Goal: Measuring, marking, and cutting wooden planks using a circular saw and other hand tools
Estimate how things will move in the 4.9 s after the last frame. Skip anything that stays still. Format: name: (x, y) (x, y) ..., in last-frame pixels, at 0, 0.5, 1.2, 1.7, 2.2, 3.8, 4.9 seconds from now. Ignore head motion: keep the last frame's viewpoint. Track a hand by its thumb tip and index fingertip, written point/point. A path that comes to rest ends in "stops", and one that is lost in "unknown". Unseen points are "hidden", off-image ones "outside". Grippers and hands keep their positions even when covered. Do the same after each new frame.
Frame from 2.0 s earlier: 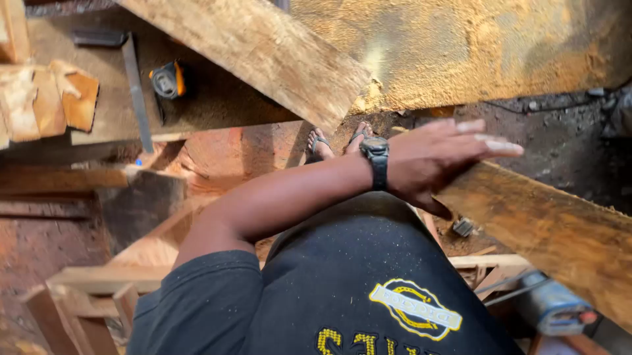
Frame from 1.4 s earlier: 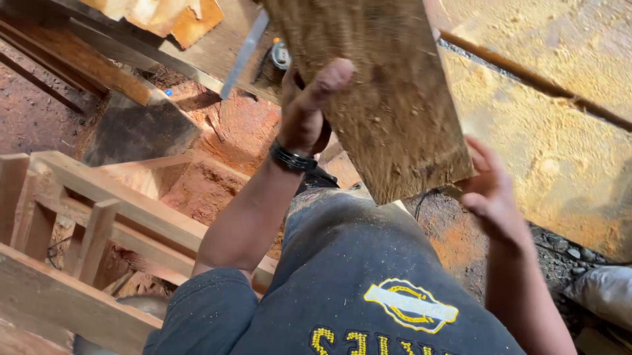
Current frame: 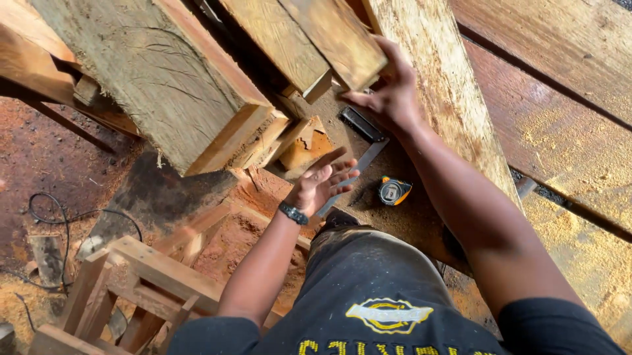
long wooden plank: (434, 74) (434, 74) (442, 127) (485, 176) hidden (572, 181) (572, 181)
orange and black tape measure: (393, 191) (393, 191) (393, 191) (404, 182) (417, 192) (536, 126) (546, 132)
orange pencil: hidden hidden (422, 178) (422, 178) (422, 178) (422, 178) outside
left hand: (332, 169)/(346, 150) (341, 168)/(351, 158) (425, 141)/(422, 135) (431, 185)/(425, 166) (438, 196)/(430, 174) (536, 132)/(531, 126) (531, 128)/(530, 122)
right hand: (344, 98)/(373, 39) (377, 129)/(392, 93) (517, 278)/(508, 280) (580, 328)/(577, 331) unknown

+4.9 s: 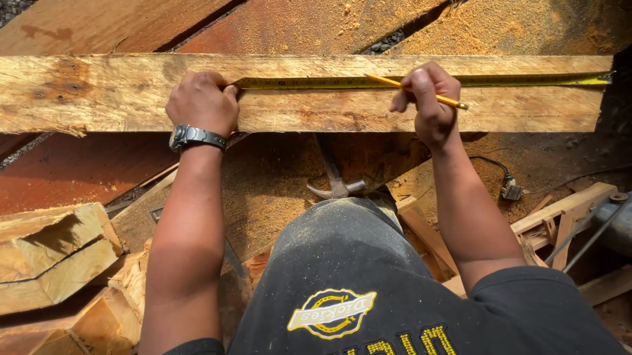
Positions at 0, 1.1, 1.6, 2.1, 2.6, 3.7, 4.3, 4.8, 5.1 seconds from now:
orange and black tape measure: (227, 89) (227, 85) (275, 145) (230, 216) (236, 235) stops
orange pencil: (417, 92) (413, 95) (496, 123) (492, 158) (537, 180) (433, 113) (393, 75) (391, 88) (402, 156)
metal try square: (232, 258) (232, 258) (232, 258) (232, 258) (200, 229) (360, 114) (362, 111) (368, 112) (366, 115)
left hand: (229, 89)/(223, 86) (234, 85)/(225, 82) (285, 145)/(282, 144) (251, 199)/(241, 195) (176, 210)/(169, 195) (353, 58)/(346, 28) (355, 60)/(349, 36) stops
right hand: (416, 74)/(401, 82) (384, 72)/(398, 96) (463, 92)/(456, 109) (505, 140)/(475, 138) (489, 144)/(467, 142) (429, 110)/(427, 108) (386, 71)/(382, 67) (381, 89)/(378, 85) (395, 153)/(388, 148)

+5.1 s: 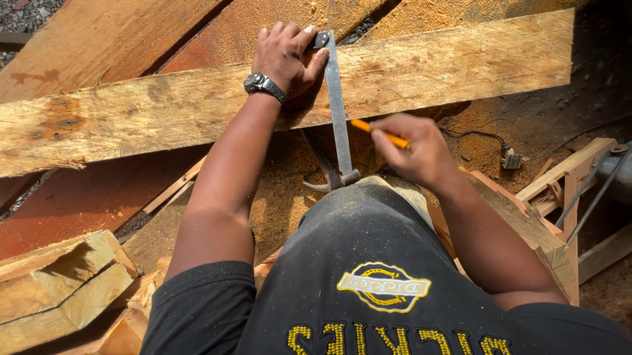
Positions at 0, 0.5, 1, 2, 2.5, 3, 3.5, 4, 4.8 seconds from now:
long wooden plank: (281, 99) (281, 99) (281, 99) (267, 92) (291, 101) (295, 100) (286, 100) (291, 90) (308, 70)
orange pencil: (383, 135) (381, 164) (474, 150) (471, 118) (493, 82) (489, 78) (491, 70) (496, 62) (471, 69)
metal try square: (337, 99) (337, 99) (241, 209) (218, 253) stops
claw hammer: (325, 166) (325, 166) (325, 166) (325, 166) (325, 166) (333, 169) (297, 153) (307, 143) (273, 48)
left hand: (327, 51)/(315, 32) (326, 50)/(315, 31) (216, 157)/(204, 179) (180, 120)/(186, 126) (228, 149)/(227, 159) (353, 186)/(350, 169) (314, 171)/(316, 150) (322, 170)/(328, 145) (350, 125)/(339, 117)
right hand: (375, 133)/(368, 130) (369, 155)/(366, 162) (464, 128)/(467, 132) (499, 72)/(498, 86) (526, 27)/(529, 45) (517, 22)/(517, 36) (519, 9)/(523, 24) (522, 2)/(531, 22) (471, 69)/(459, 66)

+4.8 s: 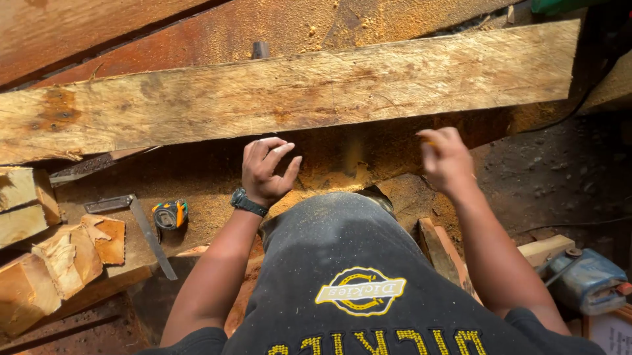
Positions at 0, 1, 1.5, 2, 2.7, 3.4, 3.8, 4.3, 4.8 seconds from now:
long wooden plank: (276, 94) (276, 94) (276, 94) (246, 107) (229, 110) (213, 109) stops
orange pencil: (432, 146) (204, 185) (209, 201) stops
green circular saw: (563, 6) (563, 6) (531, 88) (501, 166) (313, 191) (308, 184) (309, 180) (310, 174) (312, 168)
left hand: (299, 158)/(292, 147) (207, 197)/(200, 192) (180, 170)/(165, 164) (183, 76)/(176, 78) (180, 72)/(170, 81) (178, 70)/(164, 82) stops

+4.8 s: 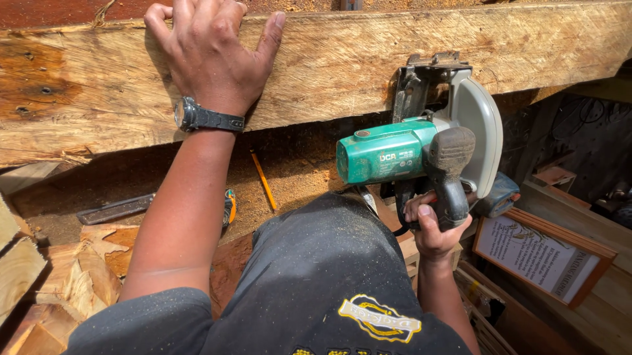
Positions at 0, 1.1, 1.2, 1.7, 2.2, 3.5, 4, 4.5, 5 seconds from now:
green circular saw: (430, 147) (434, 134) (434, 132) (436, 125) (438, 122) (440, 105) (441, 96) (444, 86) (447, 73)
right hand: (422, 206)/(420, 207) (427, 195)/(425, 198) (427, 194)/(425, 198) (429, 185)/(427, 192) (430, 181)/(429, 186) (433, 163)/(433, 167) (434, 153)/(435, 155) (437, 143)/(437, 142) (439, 132)/(440, 132)

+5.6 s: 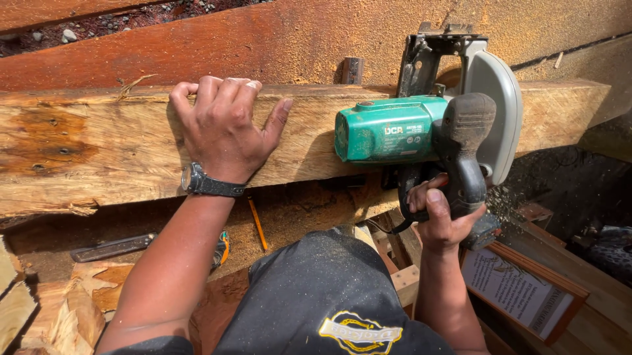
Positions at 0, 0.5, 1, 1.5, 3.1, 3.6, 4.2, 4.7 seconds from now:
long wooden plank: (301, 136) (303, 137) (305, 145) (302, 156) (354, 193) stops
green circular saw: (439, 123) (445, 102) (451, 98) (451, 114) (620, 162) (605, 108) (592, 64) outside
left hand: (289, 98)/(259, 94) (289, 99)/(258, 93) (291, 100)/(259, 98) (286, 101)/(258, 98) (291, 154)/(280, 136) (409, 194)/(392, 179) (429, 138)/(412, 126) (389, 153)/(395, 152)
right hand: (432, 191)/(432, 186) (440, 168)/(442, 159) (444, 159)/(440, 139) (435, 157)/(434, 144) (588, 223)/(609, 226) unknown

